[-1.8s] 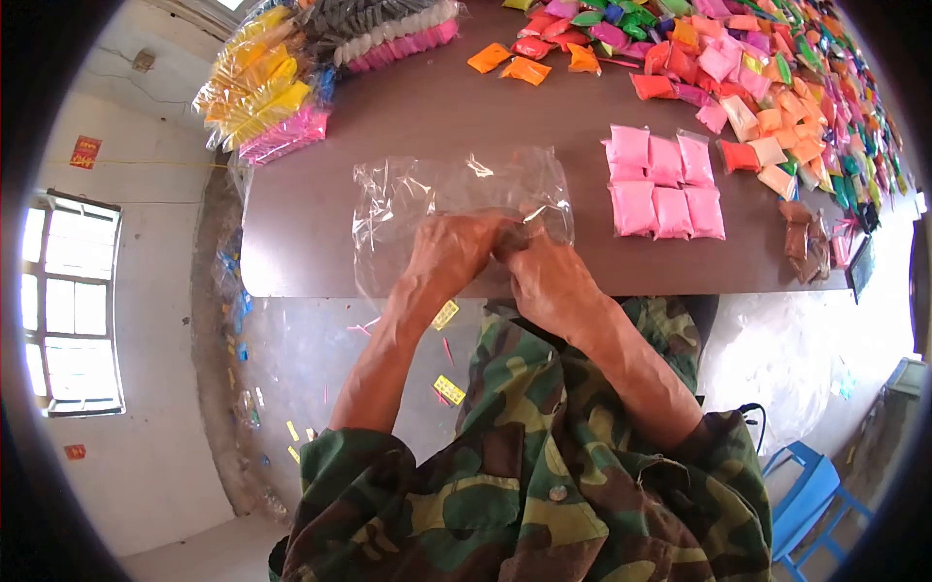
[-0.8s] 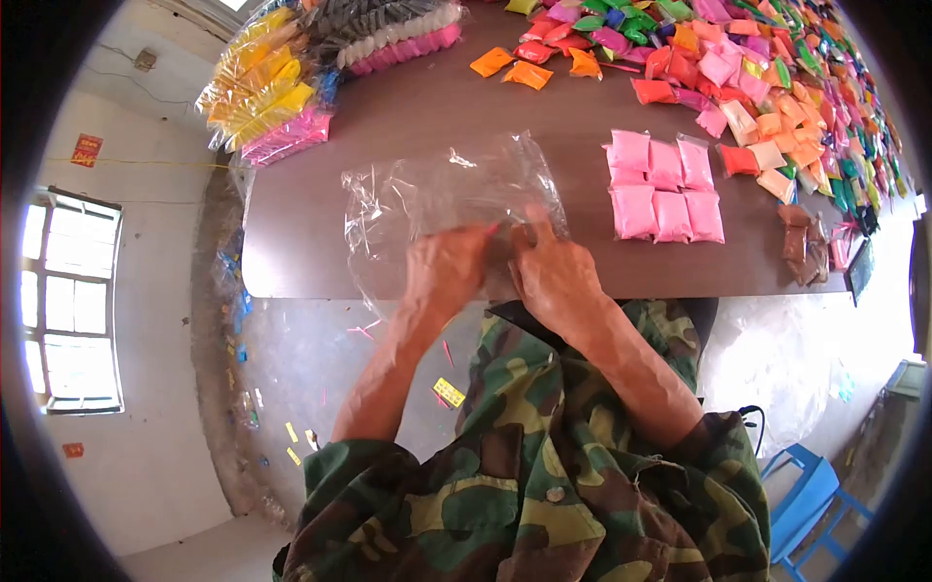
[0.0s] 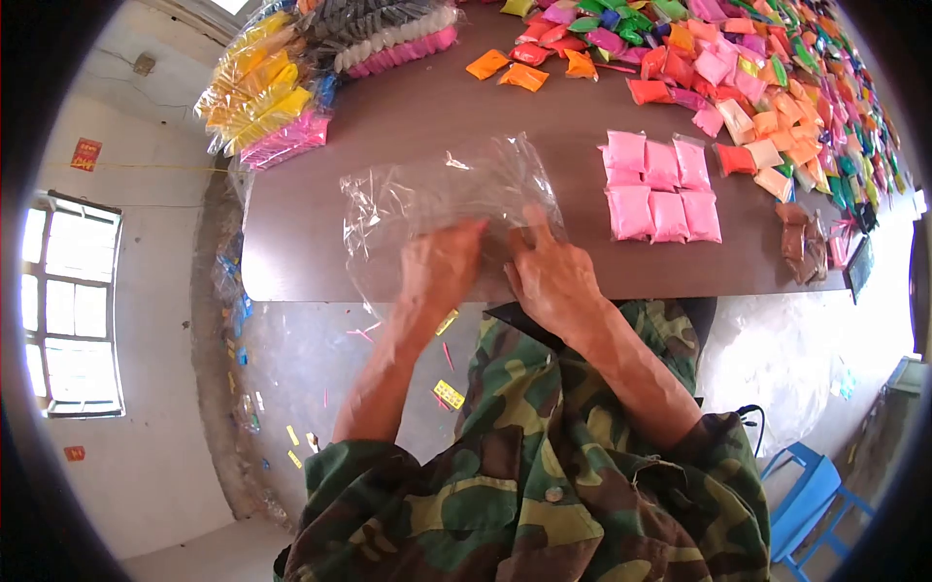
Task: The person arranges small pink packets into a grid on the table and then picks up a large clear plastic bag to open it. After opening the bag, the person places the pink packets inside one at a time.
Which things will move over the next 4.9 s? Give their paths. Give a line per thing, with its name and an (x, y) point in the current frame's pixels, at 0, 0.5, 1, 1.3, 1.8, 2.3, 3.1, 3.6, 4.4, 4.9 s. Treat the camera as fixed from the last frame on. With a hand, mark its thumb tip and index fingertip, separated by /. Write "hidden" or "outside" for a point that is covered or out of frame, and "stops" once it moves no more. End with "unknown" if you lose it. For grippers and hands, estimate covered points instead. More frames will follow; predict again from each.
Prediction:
large clear plastic bag: (450, 217) (451, 212) (465, 217) (467, 224) (461, 221) (461, 221) (466, 227) (469, 226) (472, 227) (444, 221)
thin pink plastic stick: (479, 226) (426, 199) (461, 210) (453, 207) (440, 203) (428, 199) (435, 218) (440, 231) (432, 231) (427, 218)
left hand: (477, 234)/(470, 239) (424, 210)/(421, 212) (453, 225)/(444, 224) (438, 231)/(436, 224) (421, 224)/(422, 214) (430, 214)/(423, 215) (430, 234)/(427, 235) (428, 246)/(427, 242) (430, 240)/(430, 239) (429, 224)/(421, 234)
right hand: (521, 261)/(523, 241) (519, 266)/(523, 235) (482, 269)/(475, 236) (470, 233)/(460, 201) (475, 227)/(473, 220) (471, 230)/(472, 216) (479, 232)/(473, 204) (487, 231)/(475, 199) (488, 234)/(477, 203) (493, 289)/(485, 254)

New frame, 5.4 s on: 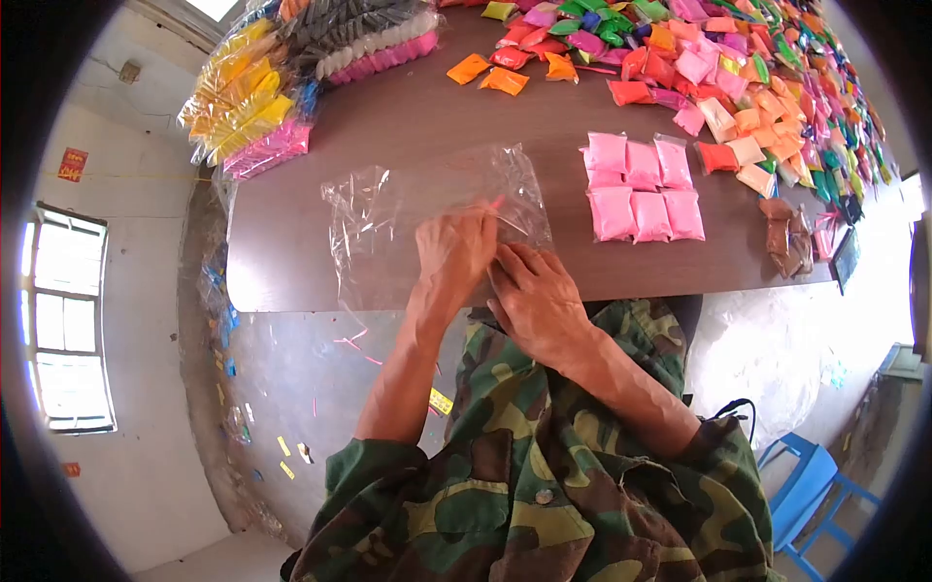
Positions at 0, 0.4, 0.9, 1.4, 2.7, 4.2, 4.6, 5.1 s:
large clear plastic bag: (434, 228) (433, 225) (429, 233) (435, 229) (356, 271) (204, 326) (225, 310) (290, 285)
thin pink plastic stick: (497, 202) (498, 189) (446, 177) (470, 267) (323, 234) stops
left hand: (489, 211)/(479, 215) (499, 193)/(489, 196) (450, 188)/(443, 179) (454, 280)/(449, 279) (264, 272)/(270, 264) (179, 367)/(176, 367) (189, 343)/(189, 348) (212, 303)/(216, 310)
right hand: (499, 300)/(496, 261) (496, 301)/(497, 262) (491, 302)/(494, 265) (488, 291)/(492, 248) (412, 179)/(415, 175) (238, 254)/(236, 240) (275, 200)/(273, 194) (318, 141)/(323, 137)

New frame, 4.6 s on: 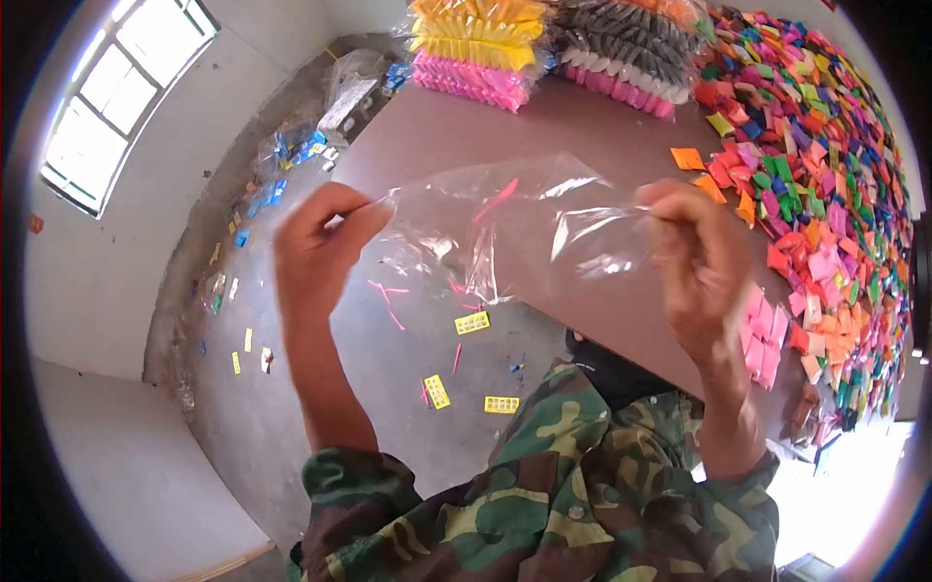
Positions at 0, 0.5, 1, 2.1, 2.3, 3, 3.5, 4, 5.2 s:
large clear plastic bag: (510, 230) (599, 263) (590, 242) (703, 237) (695, 273) (699, 268) (682, 266) (668, 258) (661, 275)
left hand: (352, 211)/(344, 217) (422, 191)/(417, 202) (451, 188)/(438, 200) (622, 196)/(594, 230) (621, 214)/(579, 245) (621, 252)/(602, 260) (580, 259)/(572, 258) (552, 252)/(549, 243) (547, 299)/(538, 292)
right hand: (691, 208)/(686, 198) (721, 193)/(718, 190) (724, 180)/(722, 176) (645, 292)/(627, 288) (664, 289)/(654, 299) (683, 290)/(665, 304) (655, 309)/(648, 309) (643, 317)/(636, 300) (648, 306)/(641, 288)

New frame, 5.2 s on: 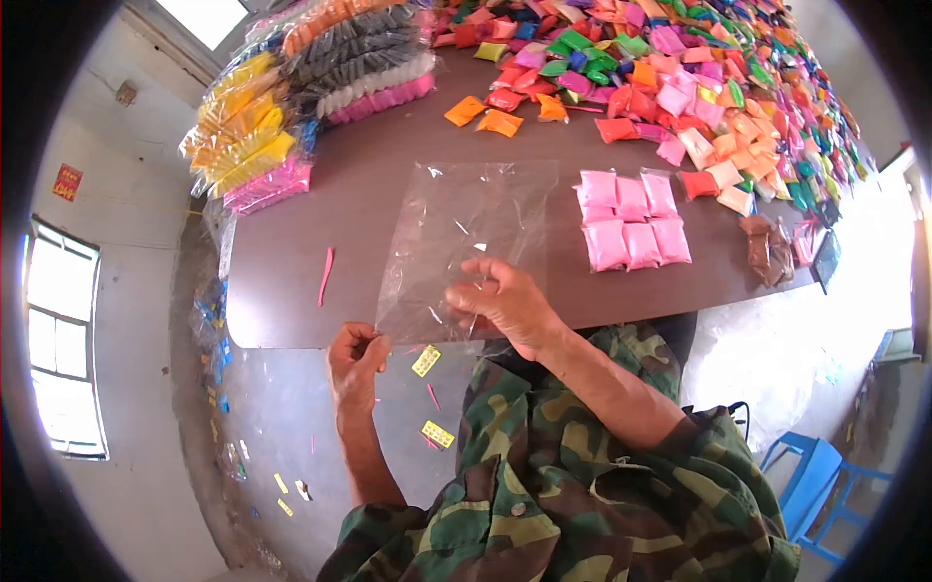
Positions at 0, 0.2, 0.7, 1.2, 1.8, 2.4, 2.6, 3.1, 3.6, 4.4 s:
large clear plastic bag: (469, 247) (460, 246) (462, 235) (450, 237) (450, 240) (451, 238) (395, 256) (359, 263) (439, 226) (838, 196)
left hand: (384, 337)/(374, 336) (377, 335)/(370, 337) (384, 324)/(379, 330) (387, 332)/(386, 333) (400, 342)/(394, 340) (392, 348)/(388, 339) (365, 336)/(354, 317) (235, 326)/(254, 315) (306, 293)/(318, 281) (678, 269)/(681, 214)
right hand: (453, 292)/(461, 271) (461, 304)/(456, 277) (462, 326)/(467, 276) (484, 312)/(477, 300) (483, 308)/(478, 298) (496, 300)/(495, 296) (482, 284)/(481, 285) (480, 288)/(472, 273) (561, 299)/(547, 297) (839, 276)/(837, 265)

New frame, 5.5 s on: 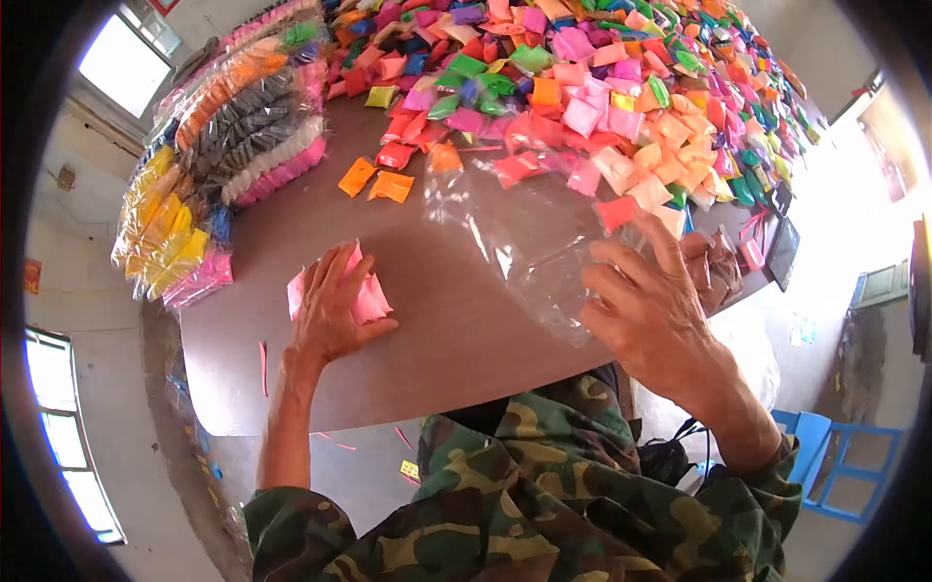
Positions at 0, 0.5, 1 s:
large clear plastic bag: (532, 233) (523, 229) (524, 250)
left hand: (384, 320)/(369, 265) (482, 316)/(502, 240) (489, 320)/(493, 306)
right hand: (609, 319)/(610, 319) (607, 310)/(612, 306) (654, 274)/(652, 255)

